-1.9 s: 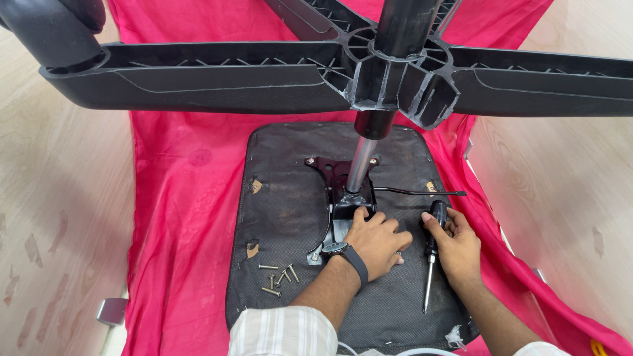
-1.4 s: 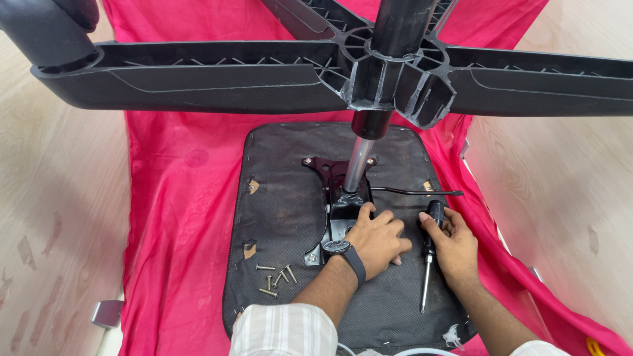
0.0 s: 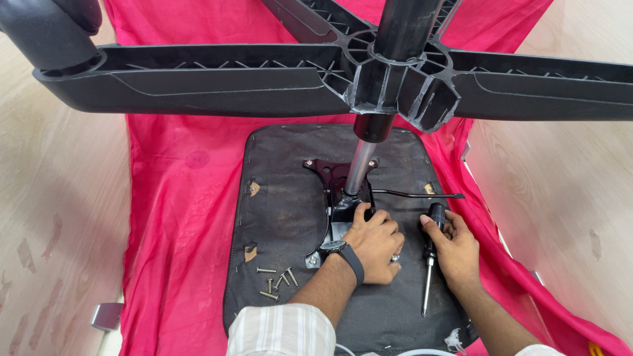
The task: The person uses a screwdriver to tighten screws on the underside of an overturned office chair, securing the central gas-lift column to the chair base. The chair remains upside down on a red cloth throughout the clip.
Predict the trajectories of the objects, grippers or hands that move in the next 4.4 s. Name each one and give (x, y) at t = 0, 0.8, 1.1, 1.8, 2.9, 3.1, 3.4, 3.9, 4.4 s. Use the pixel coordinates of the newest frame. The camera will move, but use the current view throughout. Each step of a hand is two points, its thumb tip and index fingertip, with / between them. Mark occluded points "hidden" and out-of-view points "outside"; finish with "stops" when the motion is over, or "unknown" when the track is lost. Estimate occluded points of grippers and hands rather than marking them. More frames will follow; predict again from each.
left hand: (396, 270)/(390, 251) (398, 268)/(398, 259) (403, 267)/(398, 244) (411, 268)/(385, 254) (400, 261)/(398, 243) (407, 260)/(398, 245) (398, 269)/(390, 253) (401, 270)/(404, 259) (408, 262)/(400, 251)

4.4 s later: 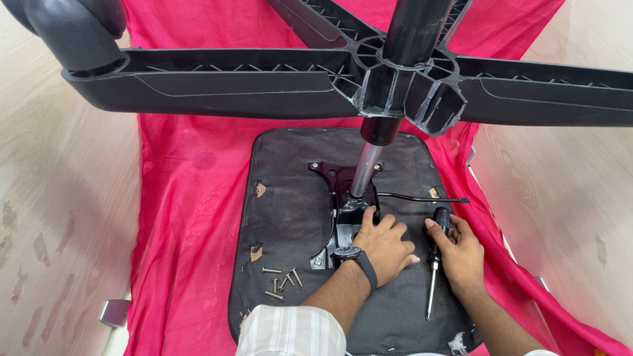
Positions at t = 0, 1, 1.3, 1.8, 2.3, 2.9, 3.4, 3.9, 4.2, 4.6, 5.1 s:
black-handled screwdriver: (436, 254) (436, 255) (436, 254) (436, 254) (436, 254) (446, 250) (447, 258) (436, 227) (447, 197) (460, 177) (393, 157)
left hand: (415, 263)/(406, 252) (406, 268)/(390, 259) (409, 267)/(411, 246) (405, 267)/(396, 247) (412, 256)/(394, 253) (304, 199)/(299, 200) (224, 222)/(211, 214) (249, 221)/(238, 214) (276, 215)/(271, 205) (342, 193)/(332, 184) (333, 196)/(329, 199)
right hand: (429, 221)/(442, 217) (428, 223)/(444, 220) (429, 223)/(443, 220) (429, 222)/(444, 219) (430, 222)/(443, 218) (442, 215)/(441, 223) (441, 217)/(441, 215) (458, 195)/(453, 203) (467, 179)/(465, 189) (461, 169)/(476, 168) (389, 157)/(399, 151)

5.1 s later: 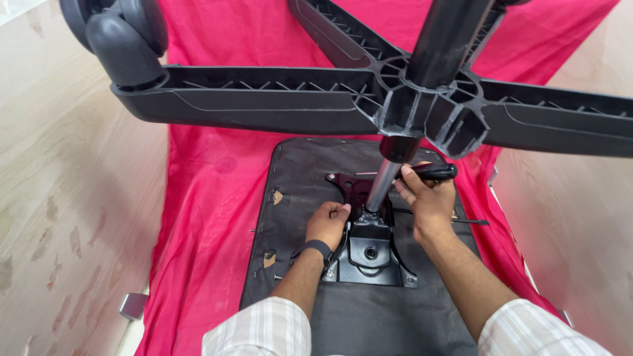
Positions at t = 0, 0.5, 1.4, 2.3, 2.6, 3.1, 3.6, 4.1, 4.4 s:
black-handled screwdriver: (411, 172) (370, 156) (358, 152) (342, 158) (347, 155) (346, 151) (335, 156) stops
left hand: (348, 206)/(344, 208) (347, 209)/(343, 213) (346, 209)/(344, 212) (327, 189)/(323, 172) (329, 194)/(329, 173) (332, 172)/(329, 158) (340, 158)/(332, 152) (344, 159)/(330, 155) (342, 161)/(330, 158)
right hand: (407, 172)/(418, 167) (370, 154)/(374, 148) (361, 149)/(361, 151) (365, 157)/(366, 155) (361, 156)/(362, 155) (356, 155)/(358, 156) (352, 155)/(357, 158) (346, 153)/(351, 157) (340, 151)/(343, 155)

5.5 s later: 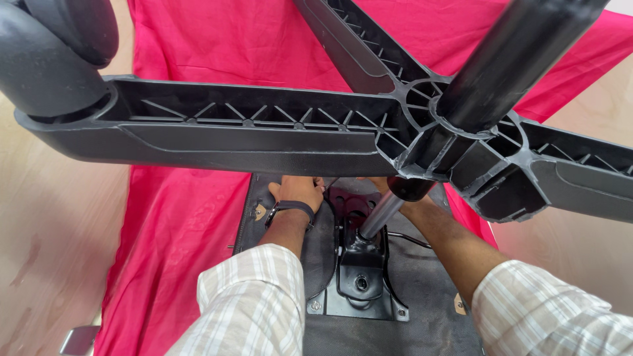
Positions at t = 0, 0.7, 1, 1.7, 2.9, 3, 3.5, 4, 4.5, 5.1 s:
black-handled screwdriver: (334, 181) (340, 182) (343, 182) (378, 199) (371, 205) stops
left hand: (321, 188)/(322, 190) (327, 184)/(318, 176) (324, 179)/(317, 164) (325, 181)/(316, 166) (328, 189)/(318, 187) (324, 189)/(317, 190) (321, 183)/(314, 181) (331, 192)/(324, 169) (328, 185)/(318, 176) (337, 187)/(331, 167)
right hand: (361, 177)/(368, 182) (366, 175)/(372, 186) (376, 179)/(375, 183) (386, 212)/(395, 191) (383, 218)/(390, 203) (383, 218)/(391, 205) stops

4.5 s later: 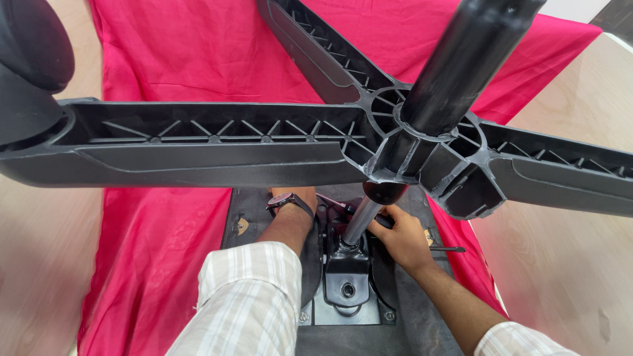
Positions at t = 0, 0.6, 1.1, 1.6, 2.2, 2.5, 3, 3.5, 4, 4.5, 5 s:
black-handled screwdriver: (353, 210) (352, 210) (352, 210) (353, 210) (353, 210) (352, 210) (358, 199) (394, 212) (395, 214) stops
left hand: (310, 193)/(300, 185) (318, 194)/(312, 175) (317, 205)/(318, 189) (314, 201)/(306, 190) (315, 199)/(307, 184) (305, 188)/(307, 183) (304, 195)/(309, 190) (306, 198)/(305, 188) (309, 204)/(302, 186) (313, 198)/(302, 191) (314, 181)/(313, 171)
right hand: (366, 221)/(372, 209) (366, 222)/(373, 212) (367, 221)/(373, 212) (367, 222)/(373, 212) (368, 222)/(374, 211) (367, 222)/(373, 209) (371, 219)/(378, 205) (390, 233)/(391, 215) (360, 237)/(344, 193) (333, 210)/(344, 235) (330, 214)/(344, 233)

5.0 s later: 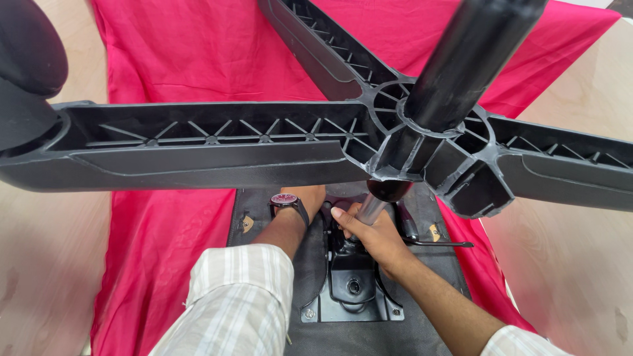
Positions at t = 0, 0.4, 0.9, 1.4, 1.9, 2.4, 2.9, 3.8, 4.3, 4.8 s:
left hand: (319, 178)/(317, 168) (313, 191)/(305, 188) (317, 184)/(305, 179) (317, 185)/(317, 165) (318, 183)/(312, 174) (312, 190)/(305, 180) (313, 191)/(307, 174) (317, 193)/(310, 170) (320, 191)/(309, 172) (317, 185)/(305, 172)

